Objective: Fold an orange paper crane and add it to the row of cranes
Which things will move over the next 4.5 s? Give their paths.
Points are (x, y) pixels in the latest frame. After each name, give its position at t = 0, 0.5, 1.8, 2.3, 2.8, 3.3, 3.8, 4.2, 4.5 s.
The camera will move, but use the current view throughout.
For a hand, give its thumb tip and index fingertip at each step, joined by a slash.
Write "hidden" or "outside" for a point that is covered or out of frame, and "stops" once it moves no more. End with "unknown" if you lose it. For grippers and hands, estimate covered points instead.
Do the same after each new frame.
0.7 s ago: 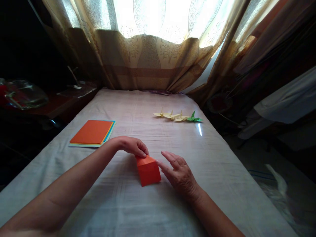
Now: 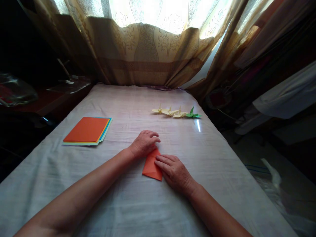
folded orange origami paper: (153, 165) (155, 160) (153, 153) (153, 154) (154, 153) (152, 156) (153, 156) (153, 154) (154, 150)
left hand: (154, 148)/(159, 145) (154, 176)/(150, 174) (156, 188)/(157, 166) (157, 189)/(156, 167) (156, 188)/(156, 167) (141, 192)/(145, 173) (145, 184)/(145, 175) (147, 165)/(147, 162) (147, 153)/(148, 148)
right hand: (161, 167)/(154, 163) (167, 165)/(155, 159) (157, 158)/(157, 158) (160, 156)/(161, 158) (161, 159)/(162, 157) (163, 158)/(164, 157) (161, 157)/(163, 146) (161, 158)/(160, 154) (160, 155)/(160, 151)

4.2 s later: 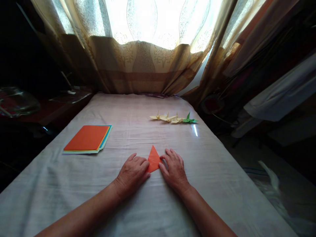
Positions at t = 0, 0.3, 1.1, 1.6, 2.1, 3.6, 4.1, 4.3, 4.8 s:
folded orange origami paper: (154, 160) (154, 155) (159, 152) (158, 156) (157, 157) (156, 161) stops
left hand: (148, 172)/(148, 169) (147, 159)/(148, 154) (156, 157)/(155, 153) (158, 159)/(157, 155) (157, 159)/(154, 153) (155, 158)/(156, 157) (160, 161)/(158, 159) (161, 161)/(159, 159) (156, 161)/(157, 154)
right hand: (161, 164)/(160, 160) (161, 161)/(160, 157) (162, 157)/(161, 156) (162, 157)/(156, 156) (158, 159)/(155, 158) (162, 162)/(159, 159) stops

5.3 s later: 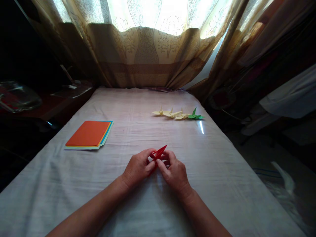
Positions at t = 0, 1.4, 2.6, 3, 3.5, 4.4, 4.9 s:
folded orange origami paper: (159, 154) (154, 162) (158, 163) (157, 160) (153, 162) (150, 150) (149, 149)
left hand: (155, 162)/(158, 154) (143, 166)/(151, 156) (159, 169)/(161, 156) (159, 176)/(165, 161) (142, 175)/(148, 163) (141, 167)/(147, 157) (143, 158)/(146, 156)
right hand: (159, 160)/(160, 155) (164, 161)/(156, 157) (169, 160)/(161, 158) (171, 160)/(163, 157) (165, 160)/(163, 157) (155, 146)/(152, 142) (155, 141)/(151, 139)

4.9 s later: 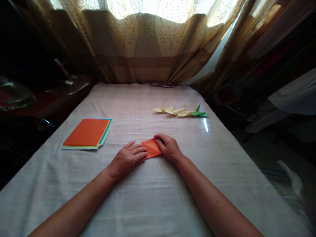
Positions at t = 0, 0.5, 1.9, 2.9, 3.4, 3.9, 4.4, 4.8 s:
folded orange origami paper: (152, 149) (152, 146) (148, 160) (149, 161) (149, 160) (149, 159) (149, 158) (147, 161)
left hand: (145, 158)/(148, 156) (147, 154)/(149, 155) (143, 171)/(146, 168) (144, 163)/(143, 166) (143, 163)/(141, 165) (147, 168)/(152, 166) (148, 170)/(153, 165) (139, 176)/(146, 167)
right hand: (158, 140)/(154, 138) (161, 156)/(157, 151) (154, 166)/(152, 161) (158, 162)/(157, 164) (159, 161)/(159, 164) (159, 161)/(159, 164) (157, 162)/(159, 164) (161, 161)/(158, 162)

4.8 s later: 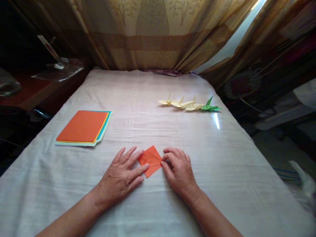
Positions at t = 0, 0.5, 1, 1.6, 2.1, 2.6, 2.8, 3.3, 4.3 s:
left hand: (141, 176)/(149, 167) (138, 175)/(147, 166) (138, 173)/(144, 165) (140, 163)/(144, 162) (142, 164)/(146, 160) (144, 165)/(146, 157) (144, 165)/(147, 157) (142, 165)/(147, 156) (139, 150)/(143, 150)
right hand: (165, 161)/(163, 162) (153, 161)/(157, 157) (166, 154)/(160, 145) (163, 153)/(156, 151) (166, 159)/(161, 151) (161, 160)/(157, 156) (160, 160)/(157, 159) (163, 160)/(158, 161) (159, 152)/(153, 147)

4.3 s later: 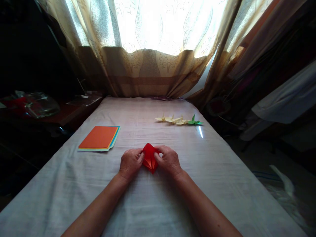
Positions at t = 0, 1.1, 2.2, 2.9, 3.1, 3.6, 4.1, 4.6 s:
left hand: (143, 152)/(145, 153) (149, 172)/(149, 161) (149, 172)/(148, 161) (145, 166)/(148, 162) (147, 166)/(150, 166) (148, 166)/(150, 167) (146, 165)/(147, 166) (144, 162)/(143, 163)
right hand: (157, 153)/(153, 149) (161, 152)/(154, 150) (157, 153)/(154, 154) (161, 157)/(160, 158) (161, 161)/(157, 159) (157, 168)/(154, 167) (157, 167)/(154, 167) (158, 163)/(157, 166)

